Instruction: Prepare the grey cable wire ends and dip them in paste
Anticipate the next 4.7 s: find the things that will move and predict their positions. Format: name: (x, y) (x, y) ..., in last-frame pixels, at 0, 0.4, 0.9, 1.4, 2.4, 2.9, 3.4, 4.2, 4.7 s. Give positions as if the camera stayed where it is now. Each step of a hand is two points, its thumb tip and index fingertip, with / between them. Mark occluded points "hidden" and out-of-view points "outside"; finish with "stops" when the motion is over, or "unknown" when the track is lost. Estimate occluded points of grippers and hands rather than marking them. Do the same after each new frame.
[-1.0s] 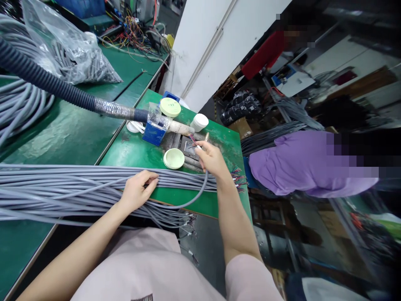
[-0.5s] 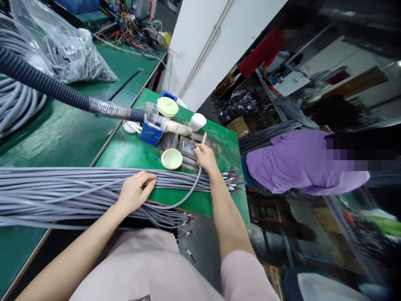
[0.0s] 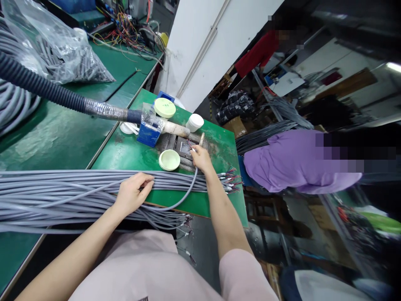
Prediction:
grey cable with stripped wire ends: (189, 192) (195, 193) (199, 204) (188, 203) (189, 191) (193, 191) (203, 218) (193, 211) (190, 204)
left hand: (152, 182)/(154, 181) (152, 183)/(154, 181) (152, 182)/(154, 181) (152, 182)/(154, 181) (152, 181)/(154, 179) (153, 181)/(153, 178) (181, 196)/(179, 193) (192, 198)/(195, 197) (188, 198)/(178, 211)
right hand: (191, 151)/(188, 149) (198, 150)/(194, 148) (187, 164)/(182, 160) (174, 165)/(169, 161) (192, 151)/(190, 148) (195, 152)/(193, 147) (202, 200)/(202, 179) (187, 207)/(192, 182) (186, 191)/(179, 191)

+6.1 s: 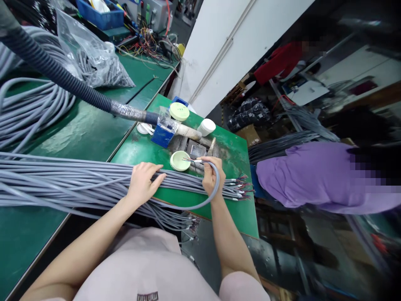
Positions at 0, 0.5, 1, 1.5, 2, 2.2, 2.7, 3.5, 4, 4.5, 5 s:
grey cable with stripped wire ends: (213, 194) (200, 190) (202, 187) (193, 174) (191, 173) (196, 175) (209, 237) (200, 227) (200, 220) (199, 209) (201, 204)
left hand: (165, 175)/(165, 168) (165, 177)/(166, 168) (166, 176)/(164, 167) (165, 176)/(164, 167) (165, 176)/(164, 168) (165, 175)/(164, 168) (200, 205)/(198, 221) (201, 213)/(193, 226) (198, 207)/(192, 207) (195, 204)/(189, 206) (193, 199)/(190, 200)
right hand: (207, 163)/(201, 160) (191, 156)/(186, 156) (199, 154)/(195, 151) (214, 145)/(210, 145) (210, 147)/(206, 146) (214, 148)/(210, 147) (202, 219)/(200, 216) (196, 220)/(193, 220) (194, 213)/(192, 209) (196, 203)/(193, 205) (198, 198)/(197, 202)

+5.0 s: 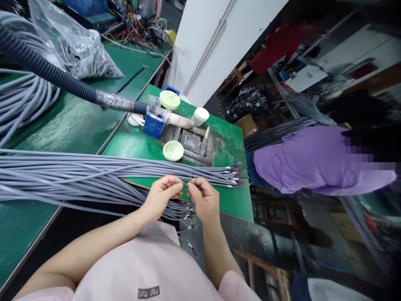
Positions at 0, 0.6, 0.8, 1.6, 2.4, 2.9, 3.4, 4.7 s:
grey cable with stripped wire ends: (192, 189) (206, 189) (201, 183) (196, 180) (207, 195) (207, 201) (205, 201) (198, 197)
left hand: (184, 185)/(181, 186) (176, 182)/(179, 177) (167, 176)/(170, 174) (165, 176)/(169, 174) (165, 177)/(169, 175) (167, 177)/(170, 176) (191, 186)/(190, 181) (191, 175)/(188, 176)
right hand: (189, 184)/(188, 188) (203, 151)/(205, 156) (199, 147)/(202, 151) (196, 143)/(199, 147) (207, 166)/(209, 160) (208, 179)/(212, 167) (203, 181)/(208, 168) (196, 173)/(197, 175)

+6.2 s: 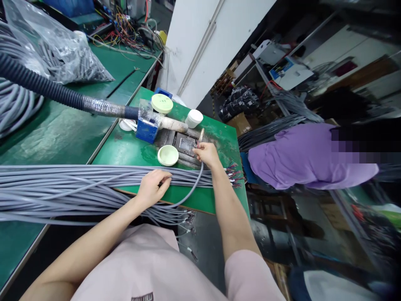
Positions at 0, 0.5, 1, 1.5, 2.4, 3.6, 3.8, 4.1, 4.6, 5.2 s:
grey cable with stripped wire ends: (194, 187) (190, 183) (201, 190) (198, 189) (195, 186) (206, 198) (206, 203) (200, 209) (183, 202) (183, 203)
left hand: (170, 179)/(173, 179) (169, 179)/(173, 179) (169, 179)/(173, 179) (170, 179)/(173, 180) (170, 179)/(172, 179) (170, 180)/(172, 180) (170, 181)/(172, 180) (166, 179)/(168, 176) (167, 184)/(171, 184) (171, 183)/(169, 185)
right hand: (191, 149)/(196, 152) (190, 148)/(193, 150) (195, 152)/(200, 157) (192, 151)/(197, 155) (195, 151)/(197, 154) (192, 165)/(194, 178) (189, 173)/(190, 184) (178, 189)/(179, 198) (170, 201)/(177, 213) (168, 208)/(173, 203)

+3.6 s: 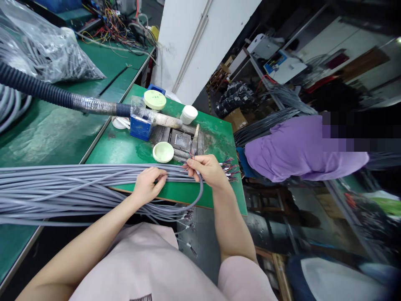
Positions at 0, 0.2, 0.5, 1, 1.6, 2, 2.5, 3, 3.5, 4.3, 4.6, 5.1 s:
grey cable with stripped wire ends: (200, 192) (201, 197) (195, 203) (178, 197) (178, 198) (186, 192) (185, 188) (185, 186) (183, 186) (186, 182) (186, 182) (216, 217)
left hand: (166, 177)/(168, 176) (166, 177)/(168, 177) (161, 175)/(163, 172) (162, 180)/(166, 179) (165, 179)/(163, 181) (174, 180)/(170, 182) (169, 170)/(168, 176) (162, 174)/(163, 170) (157, 181)/(160, 176) (156, 181)/(160, 176) stops
right hand: (186, 160)/(188, 173) (183, 168)/(184, 179) (172, 184)/(174, 193) (164, 196)/(173, 208) (163, 204)/(168, 199) (175, 188)/(173, 181) (175, 182)/(171, 184) (174, 154)/(174, 156) (167, 152)/(166, 155) (187, 144)/(188, 147) (187, 145)/(188, 148) (235, 191)/(234, 194)

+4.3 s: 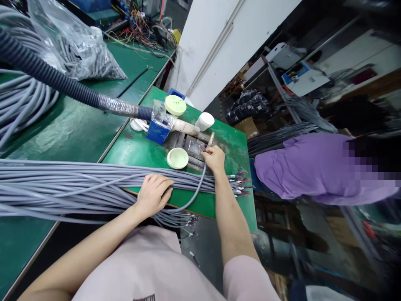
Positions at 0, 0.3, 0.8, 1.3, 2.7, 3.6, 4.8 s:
grey cable with stripped wire ends: (197, 191) (197, 190) (229, 234) hidden hidden hidden hidden
grey cable with stripped wire ends: hidden hidden hidden (201, 203) (186, 225) (195, 205) (205, 193)
left hand: (171, 189)/(175, 183) (171, 189)/(175, 183) (171, 190)/(176, 185) (186, 204)/(183, 204) (181, 198)/(174, 200) (181, 200)/(179, 182) (165, 191)/(167, 181)
right hand: (202, 152)/(203, 155) (201, 153)/(202, 156) (253, 209)/(250, 212) (222, 219)/(207, 207) (185, 230)/(178, 231) (190, 198)/(184, 182) (204, 150)/(201, 144)

